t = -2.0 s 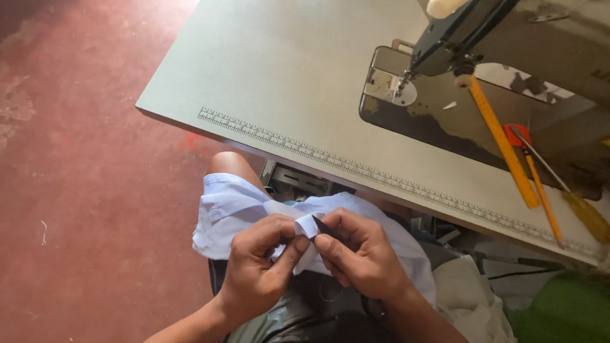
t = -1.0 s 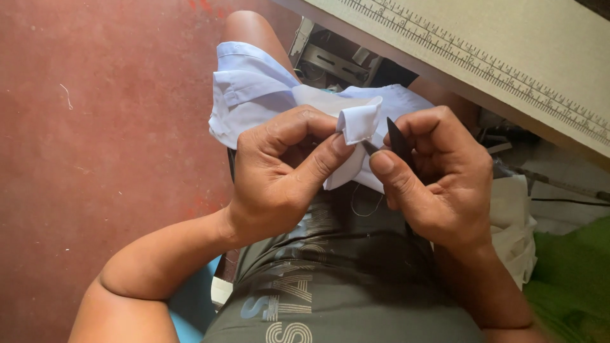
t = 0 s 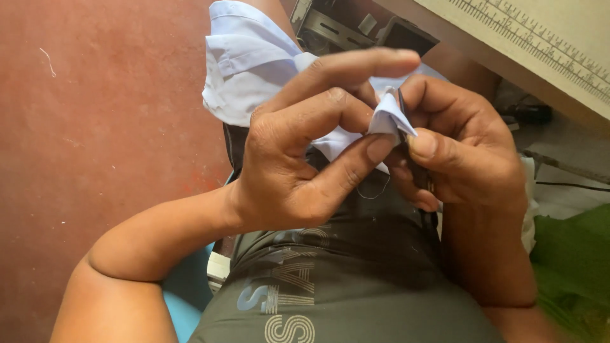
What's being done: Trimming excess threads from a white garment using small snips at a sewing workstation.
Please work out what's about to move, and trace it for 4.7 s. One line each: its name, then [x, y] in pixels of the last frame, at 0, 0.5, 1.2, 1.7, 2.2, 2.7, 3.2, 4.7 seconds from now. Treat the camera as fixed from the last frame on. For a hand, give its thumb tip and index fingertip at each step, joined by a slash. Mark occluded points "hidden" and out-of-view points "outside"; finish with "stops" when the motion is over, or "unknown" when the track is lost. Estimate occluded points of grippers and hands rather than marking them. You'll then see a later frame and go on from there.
white garment: [295, 67] [293, 68] [307, 69] [304, 74] [303, 71] [308, 77] [357, 88] [361, 96]
black tailor's scissors: [421, 171] [415, 171] [409, 175] [425, 163] [414, 181] [410, 177] [452, 160] [418, 176]
left hand: [386, 131]/[374, 143] [371, 113]/[350, 129] [375, 125]/[360, 134] [379, 135]/[382, 140] [374, 132]/[361, 143] [378, 142]/[375, 145] [379, 145]/[365, 145] [365, 113]/[362, 106]
right hand: [419, 138]/[396, 129] [419, 140]/[400, 126] [403, 137]/[392, 130] [435, 142]/[406, 142] [406, 145]/[392, 142] [402, 144]/[393, 137] [397, 136]/[404, 134] [410, 149]/[417, 134]

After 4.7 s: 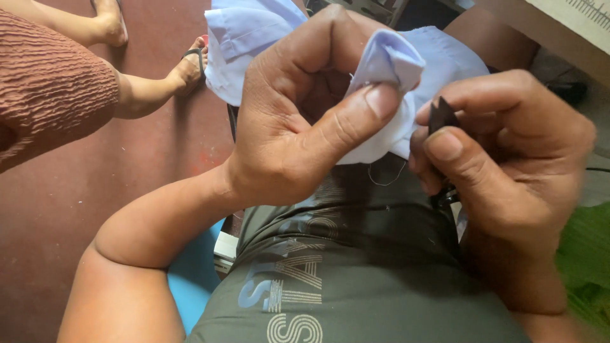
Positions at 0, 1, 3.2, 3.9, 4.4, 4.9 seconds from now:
white garment: [381, 71] [393, 67] [328, 41] [346, 49] [357, 47] [360, 50]
left hand: [386, 93]/[382, 84] [408, 104]/[404, 100] [360, 94]/[360, 75] [344, 92]/[351, 73] [348, 86]/[351, 69] [373, 104]/[358, 84]
right hand: [436, 136]/[443, 117] [435, 113]/[437, 96] [385, 115]/[394, 115] [380, 110]/[387, 108] [397, 125]/[405, 121] [381, 134]/[397, 132]

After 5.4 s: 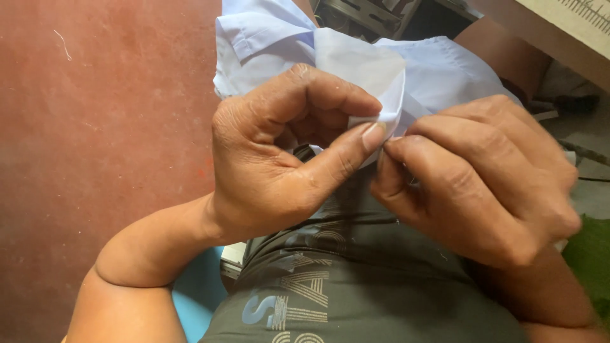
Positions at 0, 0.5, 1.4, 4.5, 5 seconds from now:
white garment: [367, 71] [362, 73] [351, 123] [207, 107] [307, 76]
left hand: [381, 126]/[366, 112] [357, 108]/[346, 91] [379, 186]/[394, 138] [363, 124]/[387, 69] [331, 124]/[400, 71]
right hand: [389, 133]/[396, 141] [374, 164]/[405, 130] [378, 163]/[389, 148] unknown

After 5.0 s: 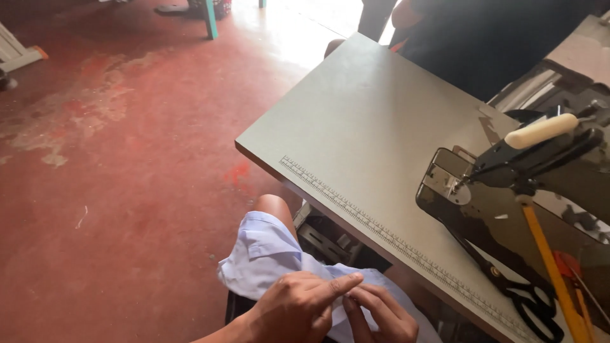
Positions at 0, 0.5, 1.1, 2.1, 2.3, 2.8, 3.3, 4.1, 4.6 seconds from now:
white garment: [315, 272] [342, 274] [348, 275] [338, 265] [339, 267] [341, 267] [341, 268] [342, 260] [344, 265]
left hand: [322, 301]/[356, 275] [333, 295]/[341, 287] [332, 291]/[335, 287] [337, 291]/[343, 289] [342, 298]/[345, 296] [341, 302]/[338, 288] [330, 281]/[325, 271] [337, 278]/[347, 263] [329, 275]/[331, 287]
right hand: [349, 291]/[345, 293] [343, 296]/[348, 301] [346, 297]/[344, 294] [350, 289]/[354, 295] [362, 308]/[366, 305] [366, 315]/[371, 309] [373, 278]/[370, 282] [353, 278]/[354, 276] [349, 297]/[352, 296]

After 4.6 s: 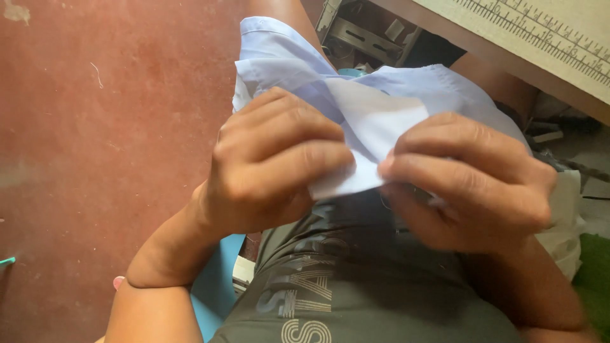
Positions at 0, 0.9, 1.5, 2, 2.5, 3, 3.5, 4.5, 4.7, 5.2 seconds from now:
white garment: [367, 110] [362, 119] [369, 117] [371, 123] [382, 116] [378, 110] [378, 120] [380, 124] [383, 125] [381, 133]
left hand: [326, 147]/[342, 158] [339, 181]/[337, 199] [345, 191]/[335, 194] [347, 170]/[347, 167] [371, 166]/[367, 82] [351, 159]/[383, 121] [346, 144]/[343, 132] [328, 168]/[313, 161] [348, 164]/[316, 169] [363, 172]/[320, 163]
right hand: [381, 165]/[387, 163] [407, 185]/[407, 181] [363, 229]/[397, 176] [388, 177]/[431, 176] [379, 159]/[394, 142] [395, 130]/[399, 132] [388, 146]/[401, 150] [375, 161]/[370, 160] [384, 167]/[379, 170] [368, 197]/[371, 172]

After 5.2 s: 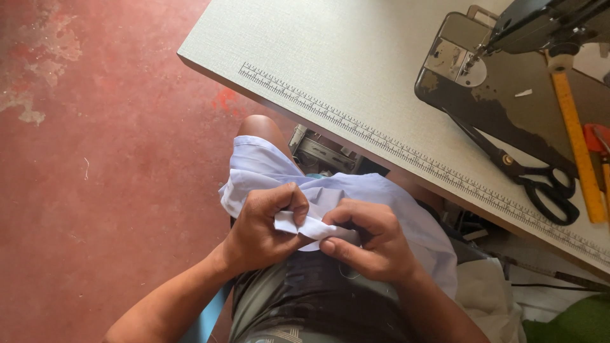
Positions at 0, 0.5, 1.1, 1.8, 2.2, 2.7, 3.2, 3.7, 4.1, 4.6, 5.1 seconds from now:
white garment: [329, 205] [325, 201] [322, 198] [316, 198] [311, 199] [312, 198] [310, 199] [330, 218] [321, 217] [317, 219] [309, 203]
black tailor's scissors: [516, 168] [516, 168] [516, 168] [516, 168] [516, 168] [516, 168] [516, 168] [516, 168] [512, 173] [443, 248] [365, 255]
left hand: [320, 229]/[294, 223] [321, 223]/[319, 221] [322, 223]/[313, 224] [334, 243]/[318, 231] [324, 227]/[318, 223] [323, 220]/[322, 220] [324, 244]/[313, 251] [320, 221]/[312, 225] [316, 209]/[316, 203] [313, 217]/[310, 214] [323, 212]/[314, 214]
right hand: [323, 243]/[326, 230] [313, 237]/[328, 210] [330, 220]/[330, 223] [322, 227]/[323, 213] [328, 218]/[324, 214] [329, 219]/[329, 215] [336, 235]/[344, 196] [416, 161]/[429, 156] [464, 135]/[466, 122] [414, 227]/[413, 214] [361, 238]/[355, 248]

